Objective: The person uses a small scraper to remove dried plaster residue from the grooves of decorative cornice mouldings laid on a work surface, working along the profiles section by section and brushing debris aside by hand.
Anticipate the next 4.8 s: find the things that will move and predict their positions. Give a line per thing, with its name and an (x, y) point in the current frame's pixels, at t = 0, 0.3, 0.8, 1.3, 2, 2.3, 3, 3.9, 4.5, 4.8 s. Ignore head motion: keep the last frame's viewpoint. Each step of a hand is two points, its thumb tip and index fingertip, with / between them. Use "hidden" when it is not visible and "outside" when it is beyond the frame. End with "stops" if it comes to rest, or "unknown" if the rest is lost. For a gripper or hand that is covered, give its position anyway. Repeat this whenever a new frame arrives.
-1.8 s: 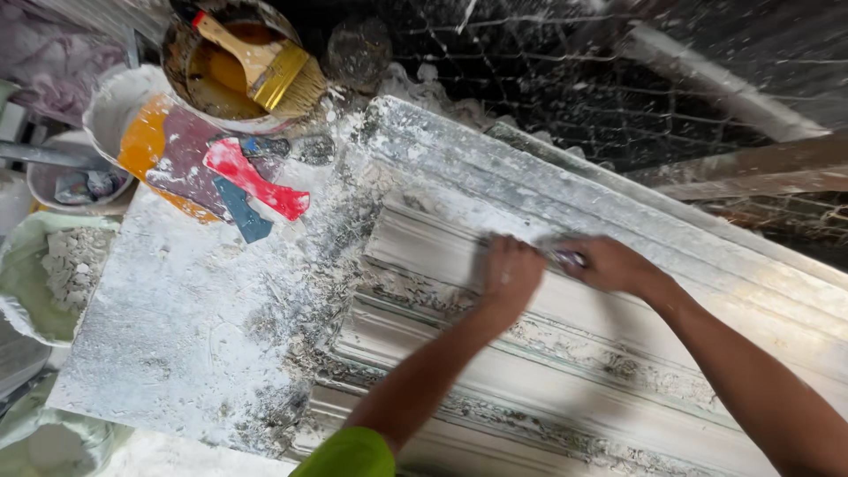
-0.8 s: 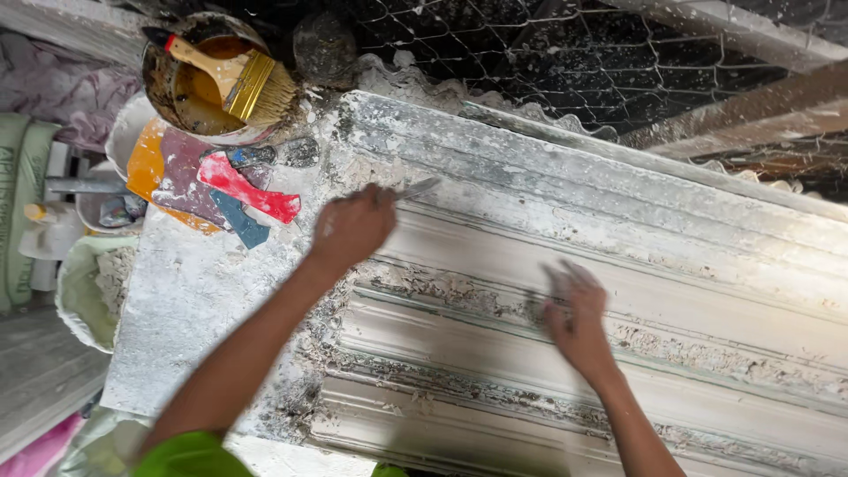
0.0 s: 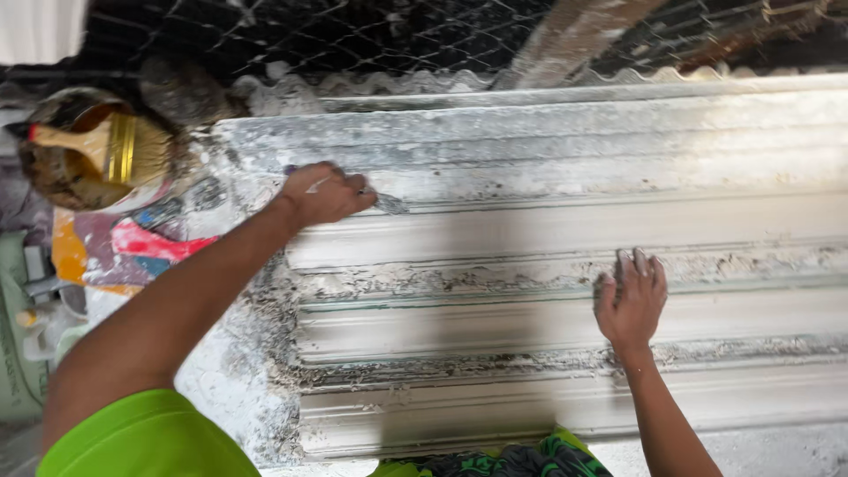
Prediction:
small metal scraper with purple handle: (360, 197) (478, 181) (537, 158) (534, 164) (595, 171) (554, 174) (642, 160) (786, 151) (818, 155) outside
left hand: (349, 198)/(370, 191) (480, 181)/(478, 187) (552, 168)/(547, 169) (541, 175)/(545, 166) (614, 184)/(608, 170) (561, 177)/(571, 171) (655, 179)/(650, 165) (798, 170)/(784, 158) (815, 148)/(822, 151) outside
right hand: (611, 278)/(623, 256) (623, 272)/(633, 250) (679, 277)/(691, 254) (666, 269)/(690, 245) (799, 252)/(816, 231) (798, 262)/(818, 240) (780, 257)/(811, 232) outside outside outside

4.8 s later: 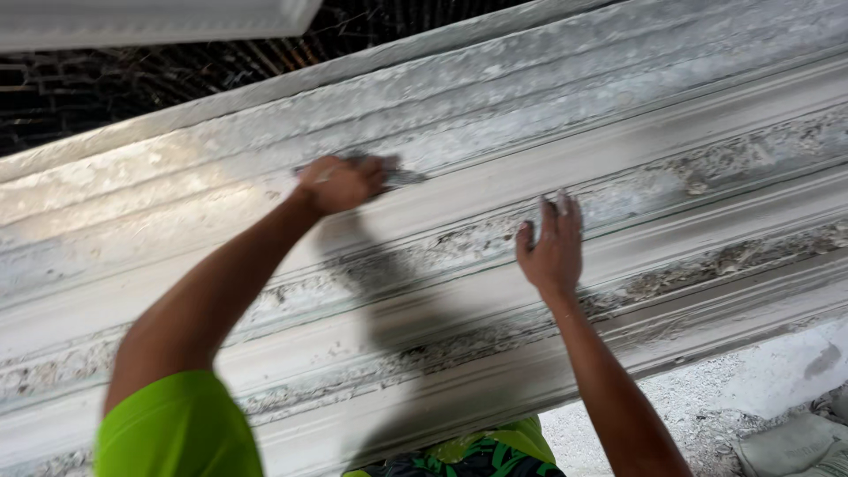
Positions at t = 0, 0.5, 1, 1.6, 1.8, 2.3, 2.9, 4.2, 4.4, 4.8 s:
small metal scraper with purple handle: (371, 175) (521, 124) (593, 102) (701, 65) (688, 71) (756, 47) (685, 139) outside outside outside
left hand: (361, 189)/(375, 177) (514, 137)/(519, 133) (602, 109)/(604, 106) (704, 71)/(709, 67) (698, 79)/(701, 74) (771, 51)/(766, 53) (695, 151)/(676, 147) outside outside outside
right hand: (526, 223)/(546, 199) (617, 229)/(626, 196) (775, 152)/(792, 123) (751, 157)/(775, 125) (741, 166)/(762, 131) (736, 170)/(752, 136) (742, 150)/(753, 123) (351, 382)/(348, 373) (267, 378)/(282, 370) (158, 374)/(161, 360)

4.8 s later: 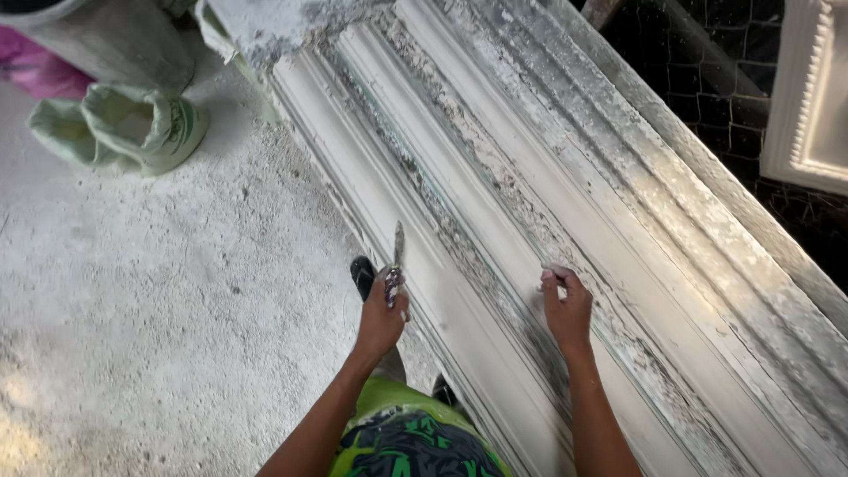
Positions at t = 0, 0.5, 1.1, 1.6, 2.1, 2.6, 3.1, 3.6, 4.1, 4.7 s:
small metal scraper with purple handle: (396, 268) (425, 97) (434, 83) (399, 37) (393, 107) (408, 63) (426, 77) (423, 77) (415, 62) (429, 72)
left hand: (402, 292)/(392, 269) (435, 105)/(429, 96) (443, 65)/(423, 67) (416, 39)/(418, 52) (391, 122)/(385, 97) (385, 68)/(408, 69) (407, 66)/(420, 80) (400, 64)/(417, 81) (398, 56)/(409, 70) (421, 63)/(419, 72)
right hand: (546, 274)/(544, 269) (539, 192)/(568, 183) (536, 198)/(567, 189) (536, 197)/(566, 189) (535, 192)/(563, 185) (481, 273)/(506, 273) (468, 260)/(496, 263) (464, 263)/(491, 268) stops

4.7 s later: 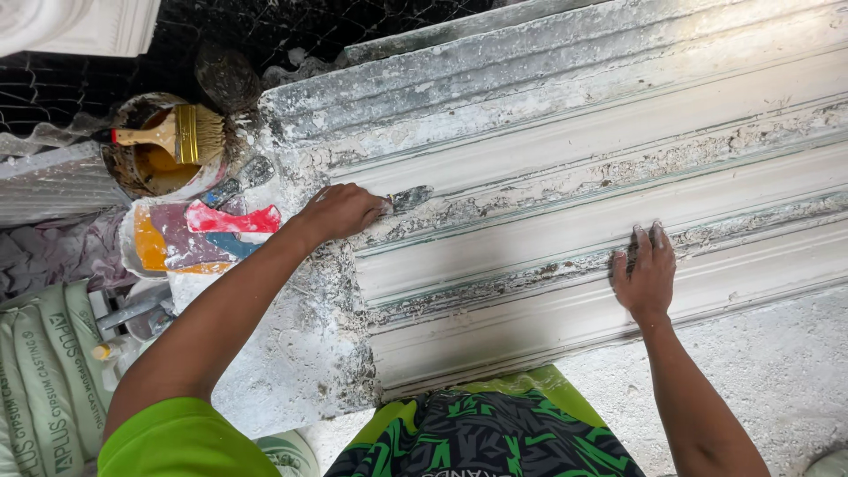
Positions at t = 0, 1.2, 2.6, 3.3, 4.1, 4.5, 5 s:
small metal scraper with purple handle: (391, 204) (372, 222) (421, 221) (494, 193) (493, 194) (504, 186) (556, 176)
left hand: (380, 211)/(383, 214) (360, 244)/(375, 231) (420, 245)/(431, 227) (481, 214)/(492, 207) (471, 220)/(485, 198) (491, 195)/(486, 196) (536, 193)/(548, 177)

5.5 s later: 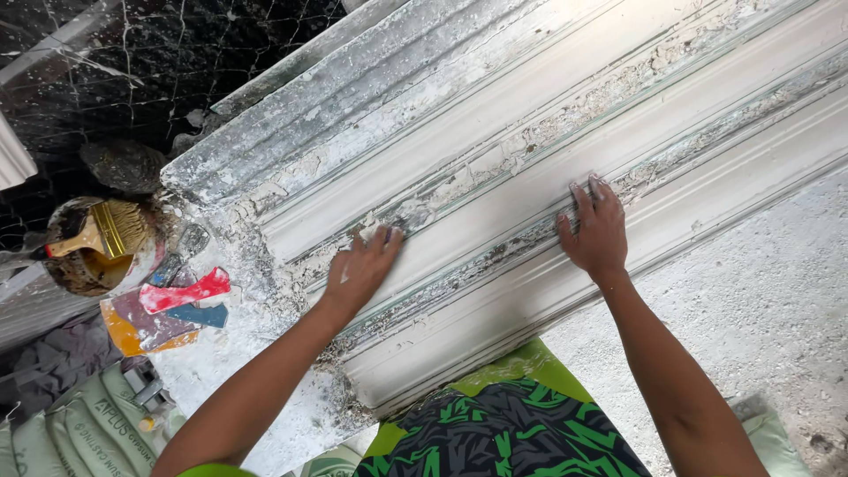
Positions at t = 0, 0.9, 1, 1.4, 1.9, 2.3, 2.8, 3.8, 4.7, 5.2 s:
small metal scraper with purple handle: (400, 228) (432, 221) (435, 218) (438, 221) (450, 205) (469, 208) (469, 199) (489, 185) (382, 219) (377, 229)
left hand: (380, 252)/(401, 225) (433, 270)/(428, 233) (439, 257)/(432, 228) (453, 257)/(441, 229) (471, 243)/(454, 217) (485, 236)/(474, 215) (489, 234)/(471, 209) (510, 218)/(495, 196) (383, 238)/(386, 224) (395, 248)/(396, 225)
right hand: (565, 216)/(576, 186) (560, 214)/(571, 184) (557, 215)/(567, 186) (609, 137)/(609, 114) (615, 99)/(611, 80) (614, 101)/(611, 89) (610, 100)/(606, 89) (612, 97)/(607, 87) (621, 94)/(618, 81) (636, 94)/(634, 78)

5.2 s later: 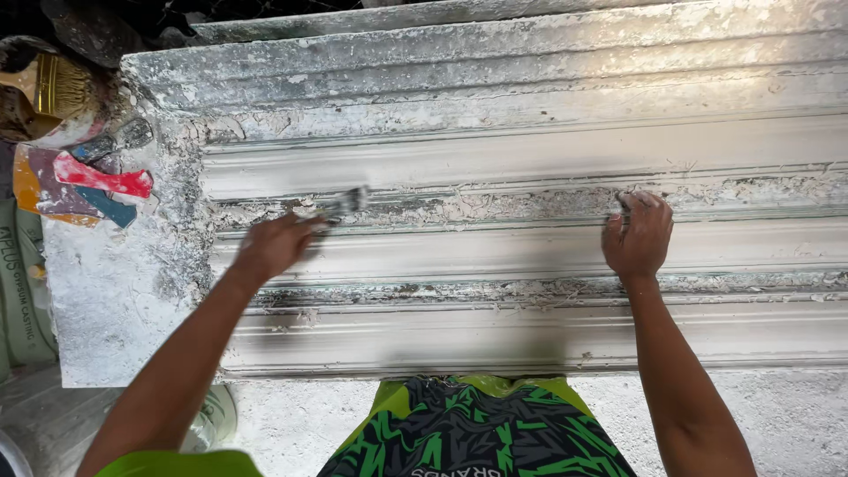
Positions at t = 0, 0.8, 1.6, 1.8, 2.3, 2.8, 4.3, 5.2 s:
small metal scraper with purple handle: (331, 215) (479, 208) (413, 210) (534, 199) (483, 199) (477, 200) (662, 191) (607, 193)
left hand: (339, 240)/(351, 219) (461, 226)/(477, 209) (396, 236)/(415, 218) (514, 219)/(525, 210) (466, 227)/(481, 208) (470, 212)/(486, 197) (642, 205)/(655, 190) (592, 209)/(605, 197)
right hand: (618, 215)/(625, 199) (620, 217)/(631, 198) (617, 218)/(629, 199) (620, 212)/(633, 194) (615, 207)/(635, 188) (763, 198)/(777, 175) (794, 207)/(815, 183) (795, 215)/(818, 192)

